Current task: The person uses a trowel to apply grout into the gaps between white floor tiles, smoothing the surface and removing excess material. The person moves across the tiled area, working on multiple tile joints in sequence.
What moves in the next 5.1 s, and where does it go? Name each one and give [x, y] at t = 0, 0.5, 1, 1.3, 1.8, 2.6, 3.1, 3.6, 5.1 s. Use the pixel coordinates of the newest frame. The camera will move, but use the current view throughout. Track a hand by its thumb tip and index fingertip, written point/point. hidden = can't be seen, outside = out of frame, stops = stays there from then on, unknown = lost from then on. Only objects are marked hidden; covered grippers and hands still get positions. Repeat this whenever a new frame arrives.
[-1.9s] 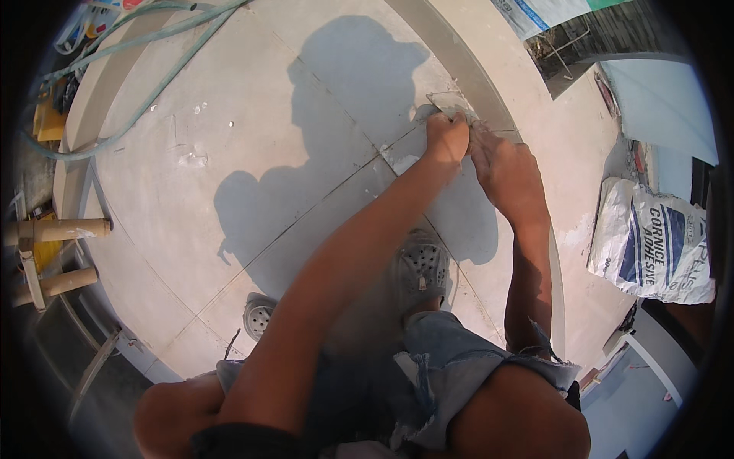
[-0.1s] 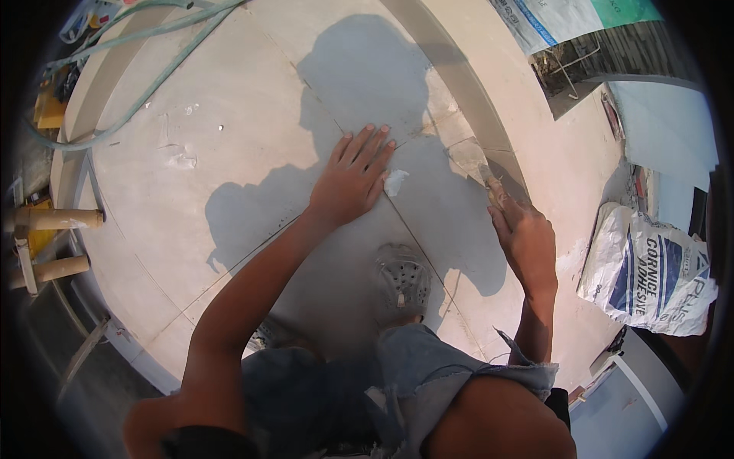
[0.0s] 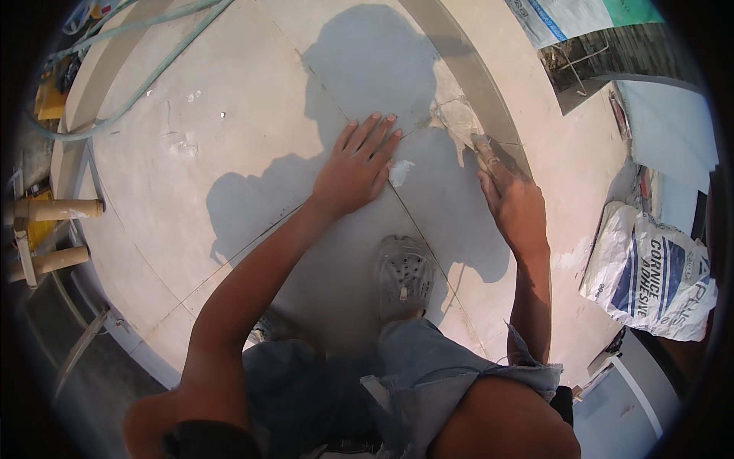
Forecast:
putty knife with wooden handle: [477, 139] [451, 153] [413, 155] [401, 188] [384, 189] [362, 154] [339, 124] [308, 79] [303, 2]
left hand: [385, 164]/[398, 134] [351, 134]/[341, 93] [313, 131]/[307, 101] [308, 129]/[296, 99] [295, 129]/[275, 98] [290, 135]/[258, 95] [294, 136]/[258, 100] [296, 138]/[258, 103] [318, 133]/[275, 104]
right hand: [483, 176]/[482, 145] [458, 183]/[457, 151] [431, 192]/[424, 160] [419, 230]/[411, 198] [394, 222]/[390, 188] [385, 199]/[380, 161] [352, 153]/[351, 117] [316, 101]/[325, 75] [294, 5]/outside

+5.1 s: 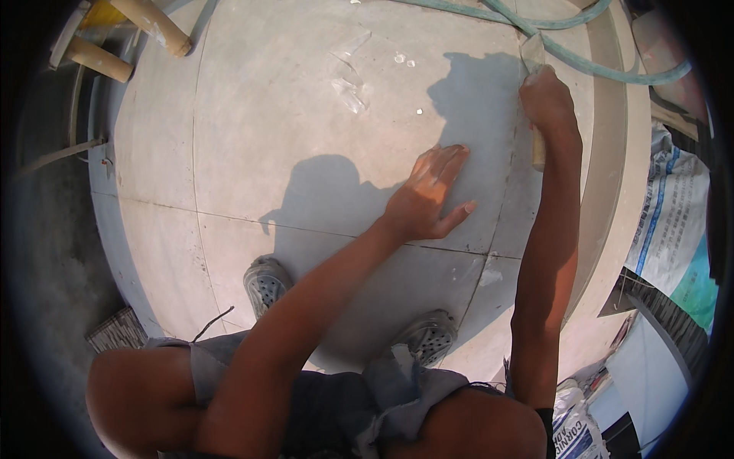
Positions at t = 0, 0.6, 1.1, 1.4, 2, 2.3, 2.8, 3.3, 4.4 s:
putty knife with wooden handle: [536, 83] [542, 84] [515, 219] [481, 308] [522, 103] [527, 64] [527, 84] [469, 328] [534, 244]
left hand: [471, 207]/[464, 151] [470, 197]/[470, 150] [464, 181]/[463, 143] [467, 180]/[470, 146] [461, 179]/[465, 144] [464, 185]/[469, 148] [466, 180]/[470, 145] [460, 174]/[469, 142] [533, 250]/[530, 238]
right hand: [531, 78]/[538, 83] [534, 85]/[541, 83] [510, 230]/[519, 225] [478, 317]/[487, 313] [515, 107]/[535, 96] [524, 76]/[534, 71] [524, 101]/[534, 92] [458, 340]/[471, 330] [430, 320]/[445, 311]

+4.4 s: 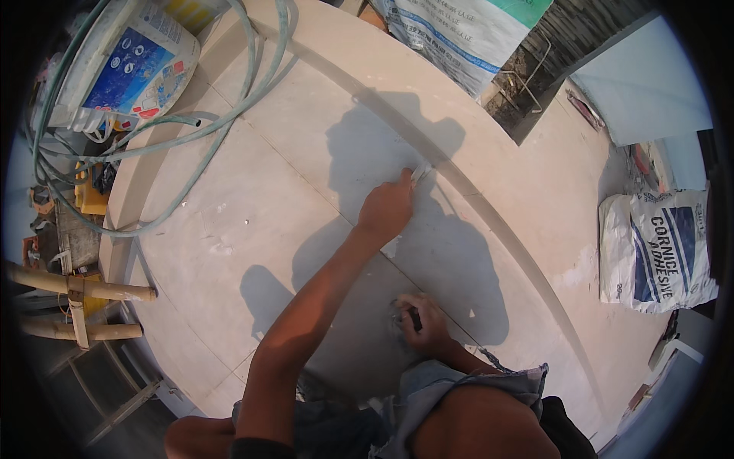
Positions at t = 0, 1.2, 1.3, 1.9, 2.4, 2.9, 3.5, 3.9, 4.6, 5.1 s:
putty knife with wooden handle: [411, 184] [341, 263] [336, 268] [232, 381] [311, 318] [424, 130] [451, 108] stops
left hand: [411, 189]/[404, 184] [366, 247]/[363, 234] [361, 249]/[355, 238] [245, 377]/[243, 373] [300, 316]/[317, 299] [321, 363]/[319, 350] [311, 349]/[309, 337] [290, 337]/[290, 323] [265, 343]/[263, 327] [275, 338]/[272, 321]
right hand: [406, 313]/[404, 298] [414, 308]/[411, 294] [415, 308]/[412, 293] [412, 300]/[410, 288] [351, 351]/[347, 330] [441, 163]/[454, 129] [476, 345]/[486, 325] [480, 447]/outside [446, 445]/[449, 455] [486, 412]/[510, 405]

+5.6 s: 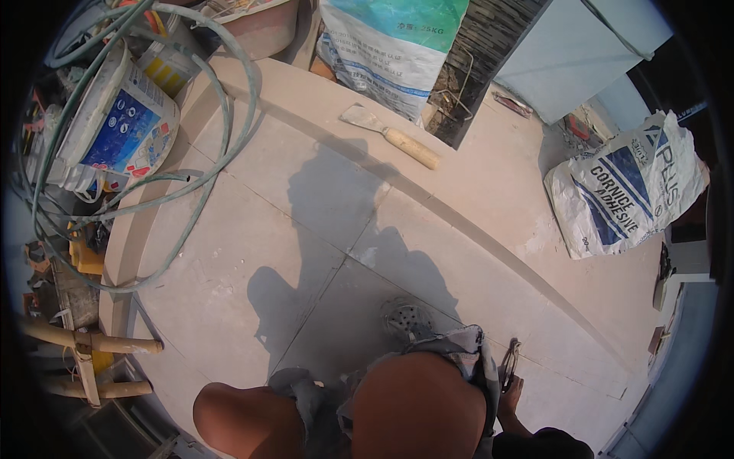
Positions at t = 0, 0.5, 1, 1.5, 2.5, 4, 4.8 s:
putty knife with wooden handle: [388, 133] [388, 133] [388, 133] [307, 296] outside outside outside
metal pincers with dark handles: [509, 364] [480, 192] [464, 183] hidden hidden hidden hidden
left hand: [274, 384]/[265, 366] [284, 417]/[268, 396] [263, 445]/[235, 421] [353, 434]/[337, 432] [432, 439]/[432, 451] outside outside
right hand: [496, 385]/[509, 374] [488, 220]/[493, 195] [411, 205]/[404, 183] [326, 332]/[311, 328] outside outside outside

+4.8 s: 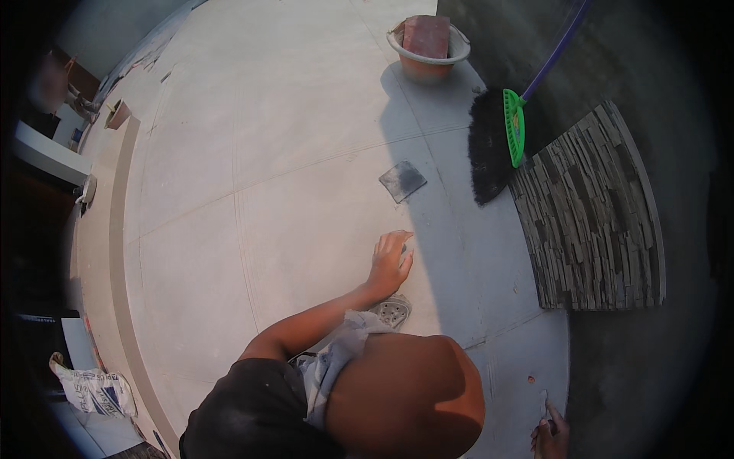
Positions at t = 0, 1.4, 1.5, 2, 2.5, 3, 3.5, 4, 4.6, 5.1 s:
putty knife with wooden handle: [548, 415] [265, 165] [253, 182] [243, 186] [239, 188] [342, 147] [440, 127] [393, 132] [357, 137] [380, 196]
left hand: [411, 253]/[410, 232] [291, 241]/[269, 227] [292, 243]/[270, 228] [294, 241]/[273, 225] [285, 237]/[267, 222] [275, 239]/[262, 223] [275, 241]/[261, 225] [273, 239]/[261, 223] [271, 235]/[258, 221] [270, 230]/[257, 217]
right hand: [535, 426]/[545, 407] [296, 179]/[284, 174] [275, 191]/[266, 187] [264, 193]/[253, 189] [258, 195]/[250, 190] [381, 157]/[368, 156] [458, 144]/[453, 139] [410, 145]/[412, 143] [374, 160]/[371, 135] [379, 192]/[372, 195]

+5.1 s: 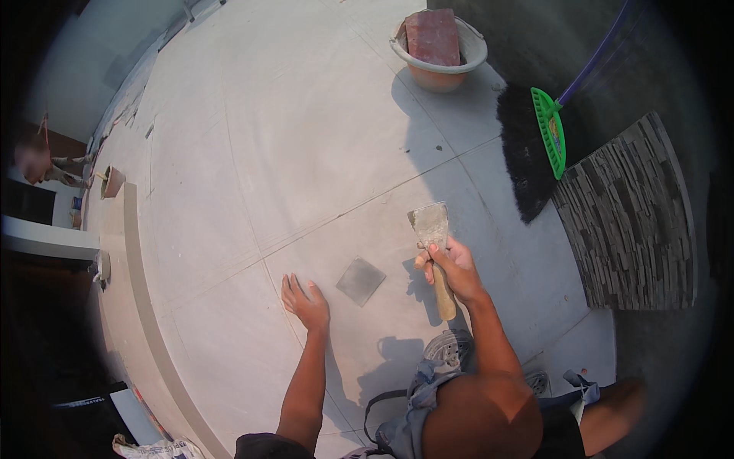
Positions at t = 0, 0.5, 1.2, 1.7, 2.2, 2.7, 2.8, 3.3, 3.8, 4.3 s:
putty knife with wooden handle: [437, 258] [428, 295] [411, 281] [397, 272] [395, 304] [467, 273] [475, 244] [474, 173] [509, 247] [536, 298]
dark gray square rubber pad: [360, 281] [359, 277] [387, 267] [392, 252] [367, 267] stops
left hand: [309, 285]/[291, 275] [365, 282]/[334, 266] [391, 272]/[388, 263] [389, 269]/[386, 259] [365, 278]/[361, 265] [352, 275]/[327, 260] [340, 278]/[313, 265] [352, 284]/[330, 268] [344, 285]/[325, 269] [353, 281]/[333, 265]
right hand: [429, 244]/[420, 245] [427, 276]/[419, 276] [411, 261]/[398, 279] [397, 286]/[396, 255] [389, 307]/[383, 282] [464, 256]/[460, 252] [472, 228]/[476, 217] [476, 178]/[478, 163] [511, 253]/[515, 240] [534, 296]/[539, 289]

